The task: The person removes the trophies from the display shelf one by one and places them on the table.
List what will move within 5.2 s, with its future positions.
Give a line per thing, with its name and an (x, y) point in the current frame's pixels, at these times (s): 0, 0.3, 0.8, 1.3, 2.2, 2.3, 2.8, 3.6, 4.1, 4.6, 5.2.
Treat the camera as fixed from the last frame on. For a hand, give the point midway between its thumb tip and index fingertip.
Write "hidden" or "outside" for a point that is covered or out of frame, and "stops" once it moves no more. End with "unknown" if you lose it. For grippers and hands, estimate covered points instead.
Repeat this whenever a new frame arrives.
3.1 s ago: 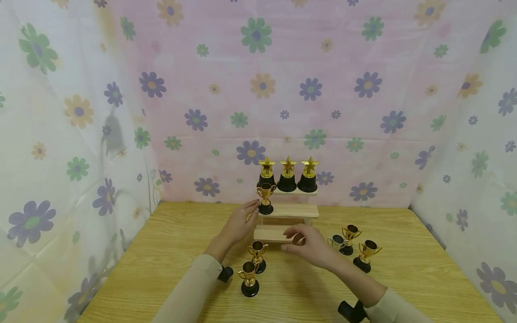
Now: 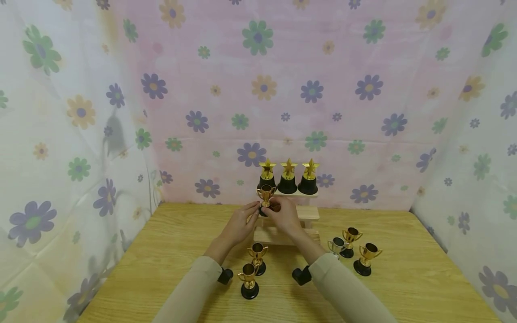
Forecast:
gold cup trophy: (266, 200) (266, 200) (269, 200) (273, 202) (278, 209) (279, 211) (281, 217) (283, 232) (282, 245) (278, 257) (270, 267)
right hand: (259, 205) (259, 205) (262, 205) (266, 208) (271, 216) (271, 217) (274, 222) (276, 239) (275, 251) (270, 262) (263, 274)

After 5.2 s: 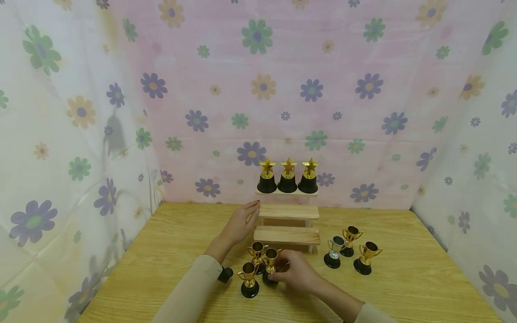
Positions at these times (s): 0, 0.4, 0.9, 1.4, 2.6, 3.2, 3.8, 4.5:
right hand: (264, 273) (261, 276) (261, 278) (262, 277) (279, 248) (296, 210) (309, 187) (307, 179)

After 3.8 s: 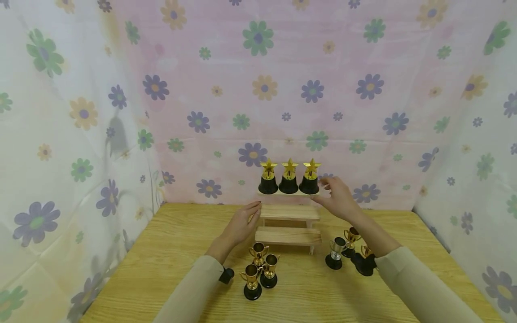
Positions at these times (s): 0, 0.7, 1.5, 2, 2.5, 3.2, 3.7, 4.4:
gold star trophy: (310, 178) (310, 178) (310, 178) (310, 178) (313, 179) (313, 186) (310, 195) (306, 208)
right hand: (310, 188) (308, 180) (306, 180) (303, 181) (306, 181) (307, 187) (304, 195) (298, 211)

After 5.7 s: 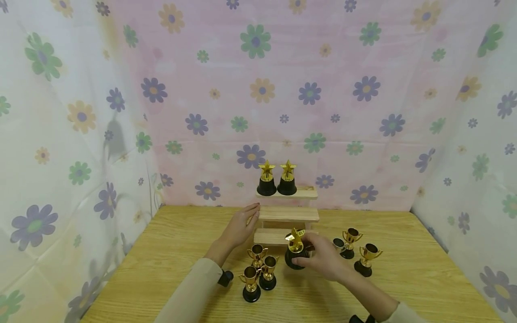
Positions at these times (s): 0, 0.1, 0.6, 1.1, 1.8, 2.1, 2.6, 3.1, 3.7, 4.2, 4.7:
gold star trophy: (296, 249) (296, 251) (294, 256) (289, 261) stops
right hand: (288, 253) (287, 255) (286, 259) (280, 264) (277, 265) (278, 266) (278, 266) (291, 260) (300, 240) (304, 217) (304, 194)

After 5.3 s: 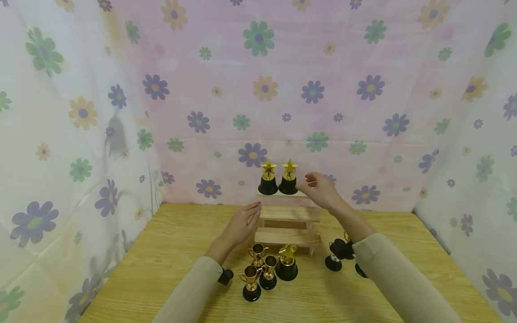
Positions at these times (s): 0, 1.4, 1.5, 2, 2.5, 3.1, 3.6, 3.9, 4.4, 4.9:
gold star trophy: (288, 179) (288, 178) (288, 178) (290, 179) (294, 180) (298, 184) (300, 189) (301, 192) (305, 197) (307, 204)
right hand: (296, 181) (284, 175) (284, 175) (286, 175) (289, 177) (293, 182) (294, 188) (296, 190) (299, 195) (301, 201)

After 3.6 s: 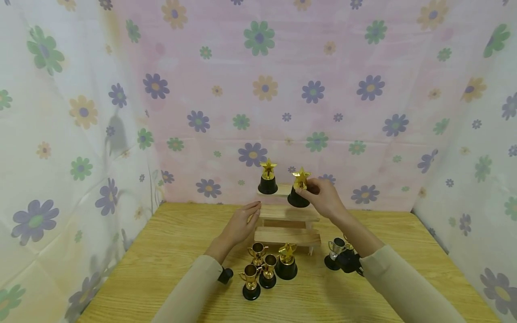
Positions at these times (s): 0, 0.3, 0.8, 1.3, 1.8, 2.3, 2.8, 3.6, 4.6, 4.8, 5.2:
gold star trophy: (300, 188) (301, 192) (305, 197) (307, 203) (309, 212) (311, 220) (312, 231) (310, 249) (301, 272) (298, 275) (293, 280)
right hand: (293, 187) (296, 189) (299, 195) (301, 201) (303, 212) (303, 220) (305, 230) (303, 248) (293, 270) (290, 272) (285, 278)

